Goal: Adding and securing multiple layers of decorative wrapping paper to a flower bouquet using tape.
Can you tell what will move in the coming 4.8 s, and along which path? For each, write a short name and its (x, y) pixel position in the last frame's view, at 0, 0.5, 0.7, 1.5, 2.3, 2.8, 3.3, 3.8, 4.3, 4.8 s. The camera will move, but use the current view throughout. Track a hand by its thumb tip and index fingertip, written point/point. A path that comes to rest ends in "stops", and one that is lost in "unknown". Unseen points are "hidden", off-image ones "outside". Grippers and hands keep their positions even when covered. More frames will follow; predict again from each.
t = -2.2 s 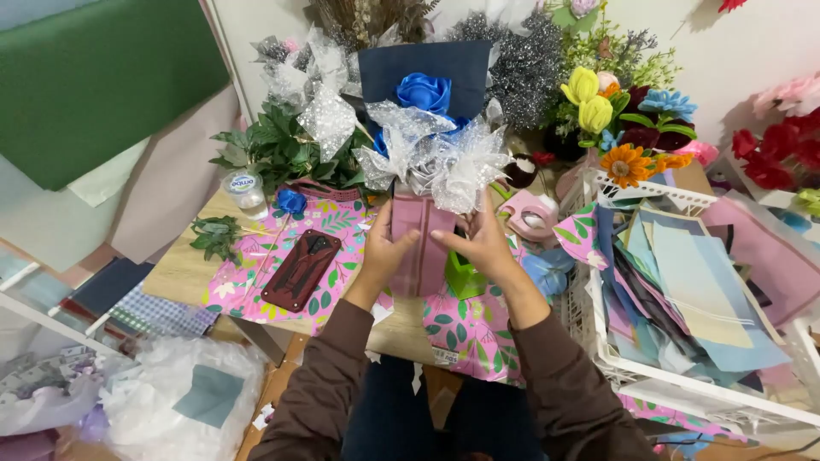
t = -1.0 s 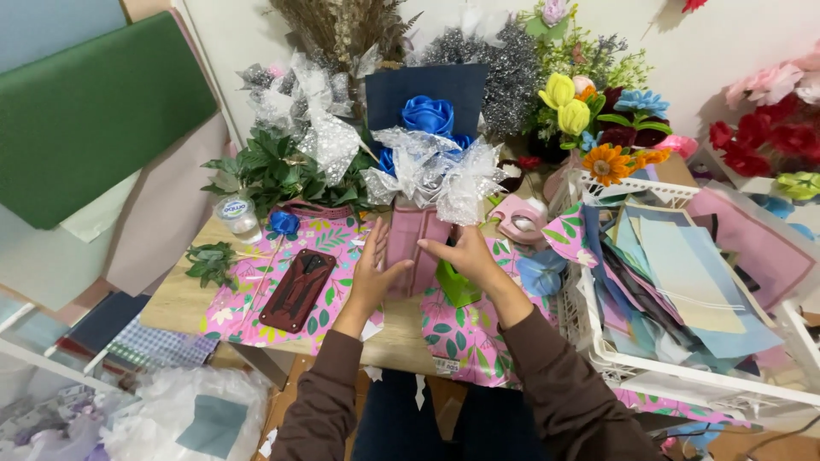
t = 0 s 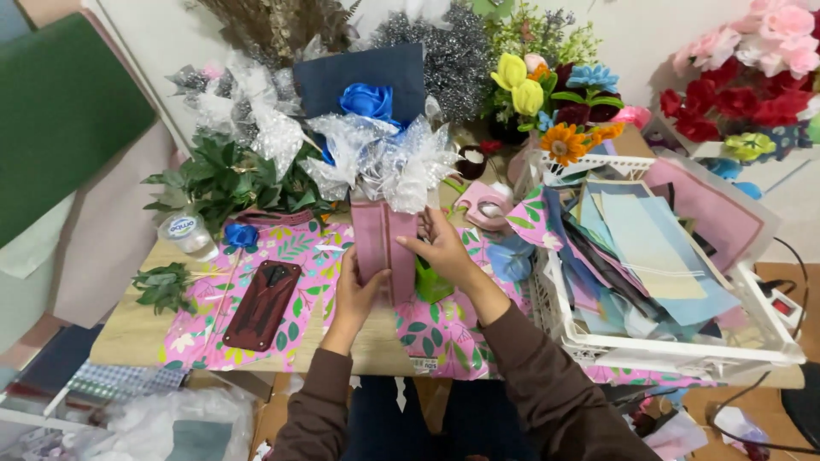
blue rose bouquet with pink base: (377, 177) (303, 132) (331, 119) (365, 120) stops
light blue paper sheet: (638, 237) (638, 237) (638, 237) (638, 237) (638, 237) (637, 220) (621, 222) (630, 200) (745, 172) (692, 213)
left hand: (396, 270)/(366, 239) (342, 231)/(309, 205) (356, 213)/(326, 190) (371, 203)/(344, 179) (389, 281)/(365, 252) (384, 286)/(376, 266) (378, 289)/(371, 268) (374, 289)/(369, 270) (380, 283)/(377, 265) (380, 281)/(376, 266)
right hand: (404, 243)/(415, 208) (453, 211)/(457, 189) (467, 228)/(465, 216) (456, 245)/(452, 237) (457, 301)/(456, 287) (621, 233)/(637, 212) (622, 256)/(625, 216) (640, 208)/(644, 204) (736, 224)/(748, 217) (724, 258)/(713, 238)

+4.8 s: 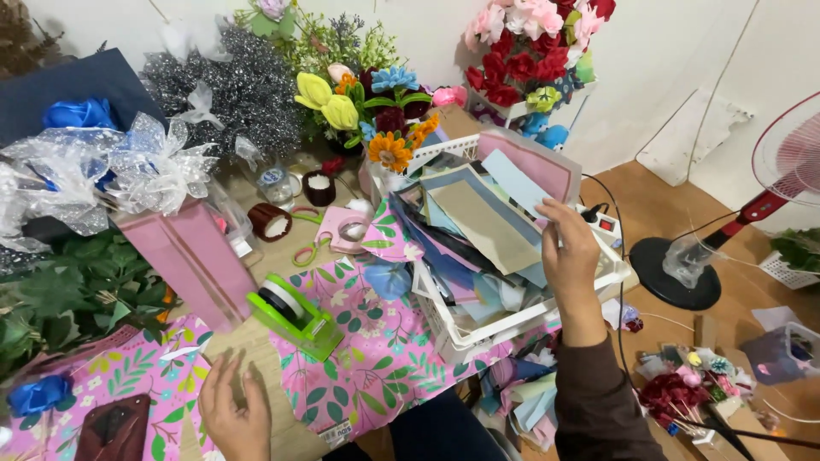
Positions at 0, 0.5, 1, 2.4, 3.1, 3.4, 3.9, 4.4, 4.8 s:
pink wrapping sheet with translucent border: (541, 166) (541, 166) (541, 166) (255, 321) outside (250, 460) (253, 450) (238, 451) (226, 393)
light blue paper sheet: (518, 184) (494, 211) hidden (500, 238) stops
beige paper sheet: (487, 223) (447, 204) (479, 187) (450, 280) stops
left hand: (249, 373)/(238, 359) (248, 376)/(239, 360) (250, 376)/(240, 357) (331, 394)/(327, 414) outside (93, 457)/outside (113, 389)/(184, 327) (73, 409)/(147, 405) outside/(15, 349)
right hand: (553, 220)/(538, 207) (504, 256)/(490, 244) (527, 202)/(527, 196) (370, 360)/(349, 376) (319, 418)/(339, 327) (359, 367)/(352, 297) outside/(294, 393) (346, 448)/(323, 387) (335, 401)/(316, 410)

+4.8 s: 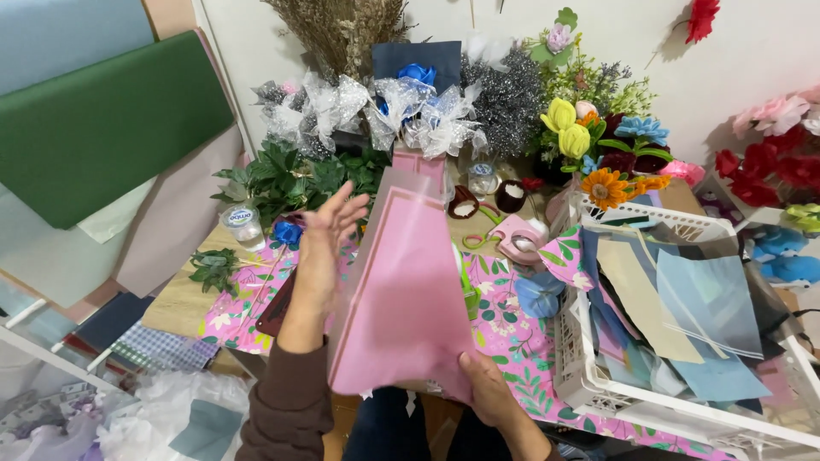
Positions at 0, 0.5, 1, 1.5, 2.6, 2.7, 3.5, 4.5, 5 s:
pink wrapping sheet with translucent border: (404, 292) (438, 233) (418, 261) (399, 257) (454, 315) (460, 315) (409, 336) (415, 356) (397, 276)
left hand: (306, 216)/(349, 186) (421, 324)/(376, 287) (439, 319)/(427, 293) (440, 333)/(408, 301) (428, 385)/(377, 310) (418, 379)/(355, 319) (449, 403)/(449, 366) (423, 359)/(439, 354) (384, 325)/(374, 321)
right hand: (462, 354)/(441, 353) (473, 326)/(459, 308) (441, 359)/(459, 314) (454, 331)/(458, 291) (474, 304)/(440, 293) (480, 287)/(467, 269) (445, 297)/(448, 278) (438, 296)/(434, 266) (414, 344)/(426, 303)

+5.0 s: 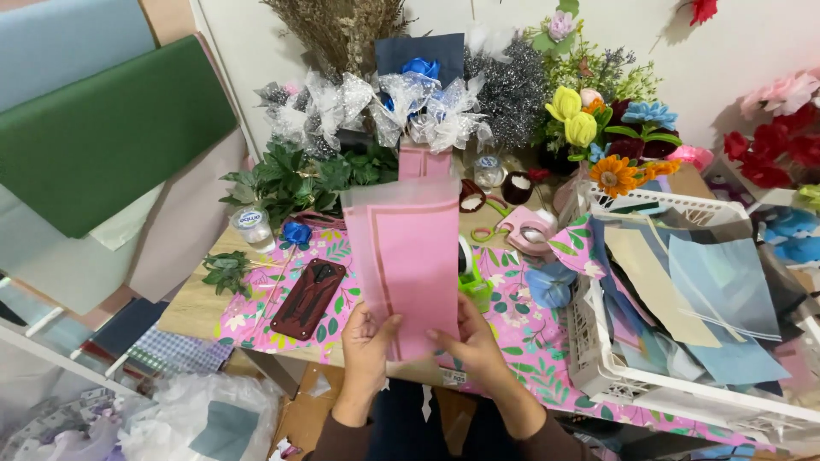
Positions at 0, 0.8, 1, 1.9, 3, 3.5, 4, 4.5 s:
pink wrapping sheet with translucent border: (410, 266) (442, 271) (455, 267) (429, 312) (460, 266) (482, 268) (596, 236) (551, 228)
left hand: (399, 315)/(390, 311) (421, 307)/(417, 274) (435, 313)/(431, 297) (420, 333)/(404, 285) (465, 332)/(457, 308) (467, 332)/(454, 303) (432, 185)/(374, 160) (420, 200)/(397, 178)
right hand: (429, 332)/(440, 292) (462, 330)/(462, 315) (472, 323)/(476, 312) (467, 361)/(481, 302) (469, 326)/(473, 314) (483, 341)/(484, 329) (525, 296)/(527, 285) (514, 289)/(513, 283)

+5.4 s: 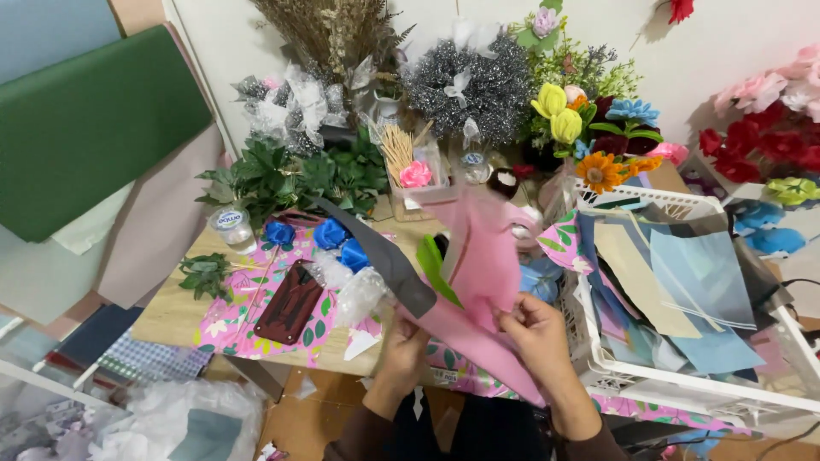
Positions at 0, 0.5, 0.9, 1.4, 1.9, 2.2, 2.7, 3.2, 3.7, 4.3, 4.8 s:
blue rose bouquet with pink base: (410, 297) (381, 289) (401, 349) (403, 337) (380, 305) (411, 306) (387, 311) stops
pink wrapping sheet with translucent border: (479, 256) (396, 344) (394, 278) (375, 225) (449, 157) (383, 246) (359, 330) (365, 334) (408, 342) (397, 347) (380, 347)
left hand: (436, 320)/(430, 293) (446, 365)/(441, 343) (421, 373)/(410, 356) (421, 373)/(407, 351) (413, 342)/(397, 322) (447, 315)/(438, 316) (437, 366)/(419, 341) (417, 354)/(421, 334) (356, 382)/(349, 357) (322, 356)/(319, 317) (203, 419)/(241, 346)
right hand: (492, 312)/(490, 305) (474, 357)/(465, 342) (429, 317)/(422, 307) (424, 261)/(425, 261) (475, 223)/(475, 216) (453, 284)/(453, 271) (430, 341)/(426, 334) (449, 355)/(442, 346) (482, 363)/(485, 352) (466, 375)/(473, 339) (459, 366)/(452, 353)

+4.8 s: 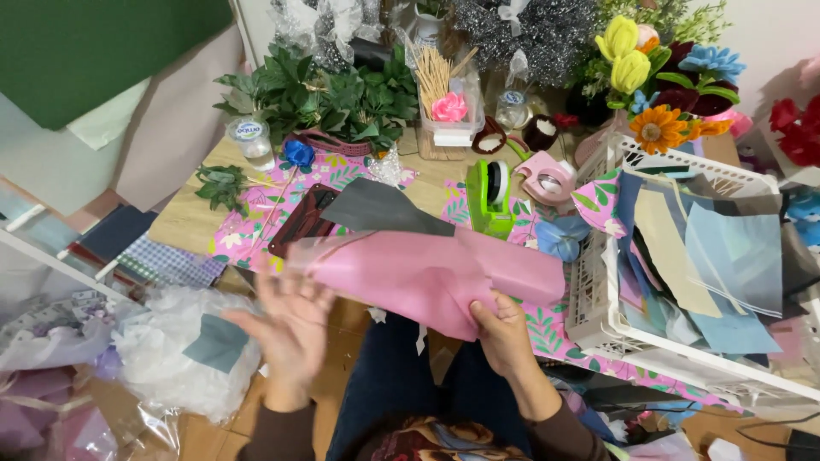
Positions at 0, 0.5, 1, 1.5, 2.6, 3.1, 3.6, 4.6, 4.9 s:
pink wrapping sheet with translucent border: (397, 275) (385, 270) (355, 263) (361, 280) (397, 284) (363, 246) (363, 247) (370, 243) (357, 244)
left hand: (226, 315)/(264, 253) (405, 305)/(403, 282) (413, 302)/(414, 288) (426, 308)/(428, 320) (254, 297)/(240, 276) (428, 258)/(434, 252) (425, 266)/(430, 262) (437, 268)/(424, 255) (427, 271)/(420, 259)
right hand: (475, 304)/(469, 291) (471, 296)/(468, 279) (442, 314)/(435, 295) (446, 309)/(435, 300) (480, 289)/(471, 273) (436, 249)/(425, 225) (435, 289)/(438, 249) (439, 281)/(437, 267) (439, 281)/(439, 262)

